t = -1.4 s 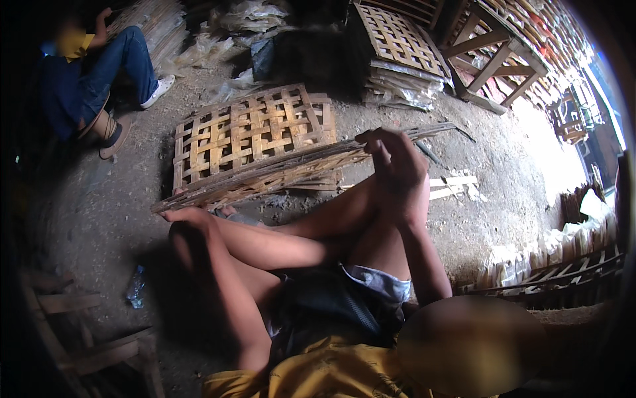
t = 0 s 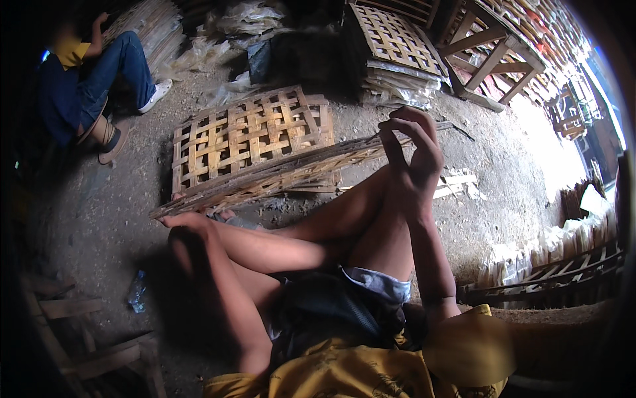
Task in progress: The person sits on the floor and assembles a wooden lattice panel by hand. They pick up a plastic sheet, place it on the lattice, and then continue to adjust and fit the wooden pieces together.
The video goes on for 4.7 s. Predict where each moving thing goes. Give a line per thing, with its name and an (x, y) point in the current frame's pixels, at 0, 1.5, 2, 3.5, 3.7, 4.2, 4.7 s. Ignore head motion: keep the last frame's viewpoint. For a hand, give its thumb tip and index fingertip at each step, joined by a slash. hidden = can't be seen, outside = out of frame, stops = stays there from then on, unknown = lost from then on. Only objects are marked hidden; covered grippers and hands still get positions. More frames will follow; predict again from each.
woven bamboo lattice panel: (293, 170) (300, 169) (305, 169) (284, 135) (282, 140) (277, 140) (272, 144)
small bamboo sliver: hidden (427, 127) (450, 122) (363, 136) (334, 156) (323, 165) (332, 158)
left hand: (156, 208)/(168, 191) (152, 222)/(158, 204) (159, 215)/(163, 200) (189, 152)/(194, 153) (190, 152)/(201, 162) stops
right hand: (386, 137)/(386, 125) (417, 136)/(421, 128) (457, 124)/(460, 116) (357, 140)/(356, 138) (336, 155)/(332, 153) (322, 171)/(321, 168) (322, 165)/(322, 162)

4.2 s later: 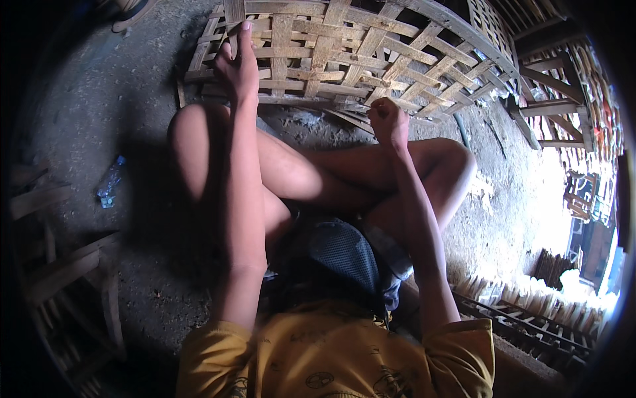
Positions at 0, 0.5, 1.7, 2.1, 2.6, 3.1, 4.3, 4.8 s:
small bamboo sliver: (378, 103) (390, 101) (393, 102) (399, 105) (392, 103) (387, 104) (402, 107) (441, 108)
left hand: (248, 24)/(248, 46) (243, 26)/(244, 43) (236, 27)/(244, 47) (237, 28)/(244, 46) (233, 30)/(240, 45) (230, 29)/(236, 48) (226, 30)/(229, 49) (222, 31)/(225, 45)
right hand: (374, 109)/(373, 105) (377, 103)/(377, 100) (380, 108)/(379, 104) (388, 110)/(383, 106) (384, 111)/(382, 105) (381, 112)/(377, 105) (399, 106)/(397, 98) (419, 122)/(416, 122)

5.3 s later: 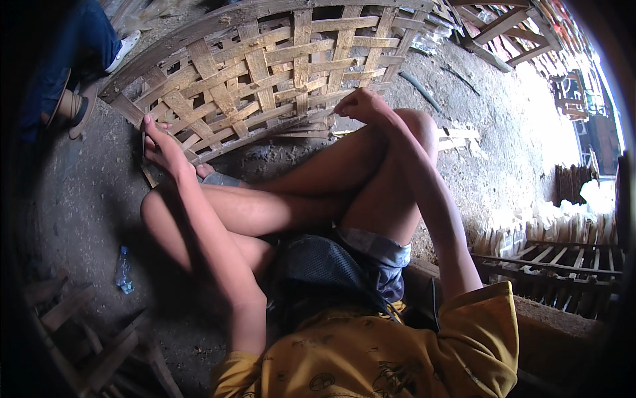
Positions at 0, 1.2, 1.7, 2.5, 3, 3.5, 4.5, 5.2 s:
woven bamboo lattice panel: (270, 80) (224, 65) (177, 12) (162, 44) (188, 48) (176, 51) (193, 82) (193, 82)
small bamboo sliver: (336, 111) (329, 78) (336, 72) (330, 83) (326, 91) (325, 92) hidden hidden
left hand: (146, 116)/(156, 120) (111, 116)/(128, 130) (105, 107)/(117, 100) (120, 126)/(132, 119) (135, 104)/(153, 103) (136, 110)/(158, 110) (165, 155)/(142, 160) (213, 288)/(208, 288)
right hand: (346, 109)/(342, 110) (333, 67)/(327, 75) (346, 62)/(336, 68) (339, 71)/(331, 78) (330, 78)/(327, 86) (329, 85)/(325, 84) (323, 79)/(320, 77) (414, 30)/(413, 19)

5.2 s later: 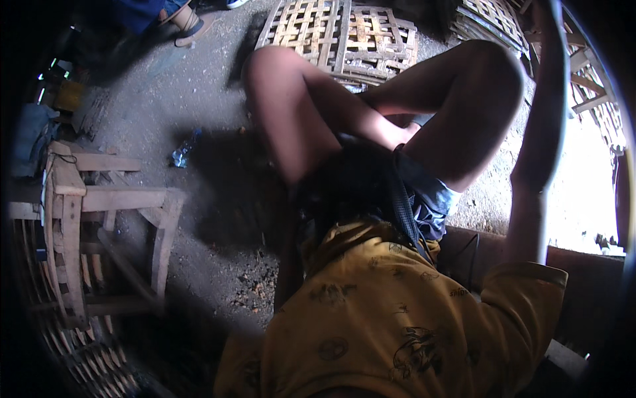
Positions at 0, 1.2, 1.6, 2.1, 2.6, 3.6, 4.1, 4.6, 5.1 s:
clear plastic sheet: hidden outside outside outside outside (464, 2) (480, 15) (471, 10) (483, 9)
left hand: (264, 189)/(257, 194) (288, 136)/(274, 145) (281, 117)/(265, 128) (283, 94)/(259, 103) outside outside outside (454, 5)/(451, 7) (455, 8)/(449, 11)
right hand: (479, 27)/(481, 22) (435, 20)/(430, 16) (422, 23)/(419, 21) (391, 9)/(394, 9) outside outside outside outside outside

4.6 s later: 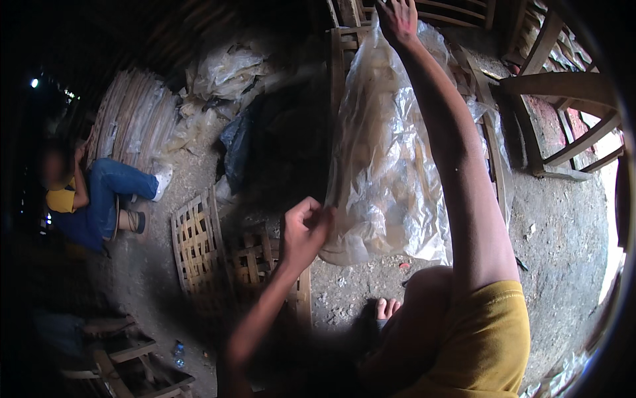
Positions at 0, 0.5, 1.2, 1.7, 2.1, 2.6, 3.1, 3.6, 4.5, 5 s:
clear plastic sheet: (388, 154) (408, 153) (417, 158) (399, 119) (452, 128) (436, 151) (436, 122) (446, 131) (408, 134) (414, 148)
left hand: (332, 207)/(325, 219) (333, 217)/(322, 235) (335, 227)/(330, 244) (269, 60)/(263, 76) (369, 103)/(327, 76) (356, 161)/(342, 158) (321, 41)/(318, 43) (367, 34)/(351, 53) (379, 125)/(316, 90) (360, 152)/(327, 96)
right hand: (378, 11)/outside (439, 49)/(437, 32) (440, 46)/(440, 30) (500, 61)/(500, 52) (543, 125)/(537, 101) (454, 89)/(453, 88) (446, 52)/(447, 61) (438, 54)/(443, 56) (464, 119)/(464, 117) (474, 119)/(479, 106)

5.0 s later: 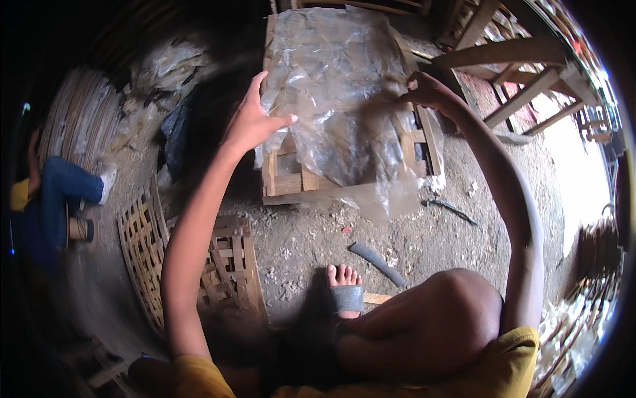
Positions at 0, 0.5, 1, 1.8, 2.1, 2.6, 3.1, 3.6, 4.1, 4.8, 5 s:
woven bamboo lattice panel: (145, 254) (145, 254) (157, 259) (93, 230) (81, 131) (371, 72) (347, 99) (327, 81) (184, 22) (38, 112) (111, 68)
left hand: (292, 116)/(263, 69) (196, 193)/(173, 178) (188, 246)/(162, 247) (121, 196)/(106, 205) (156, 121)/(109, 83) (233, 98)/(282, 76) (228, 92)/(280, 79) (229, 12)/outside (118, 46)/(136, 37) (89, 137)/(78, 90) (158, 141)/(149, 96)
right hand: (402, 86)/(407, 76) (416, 73)/(425, 65) (372, 93)/(385, 81) (336, 105)/(350, 91) (371, 47)/(381, 49) (531, 60)/(476, 51) (455, 105)/(451, 113) (432, 73)/(428, 93) (325, 2)/(324, 31) outside/(193, 11) (166, 39)/(170, 36)

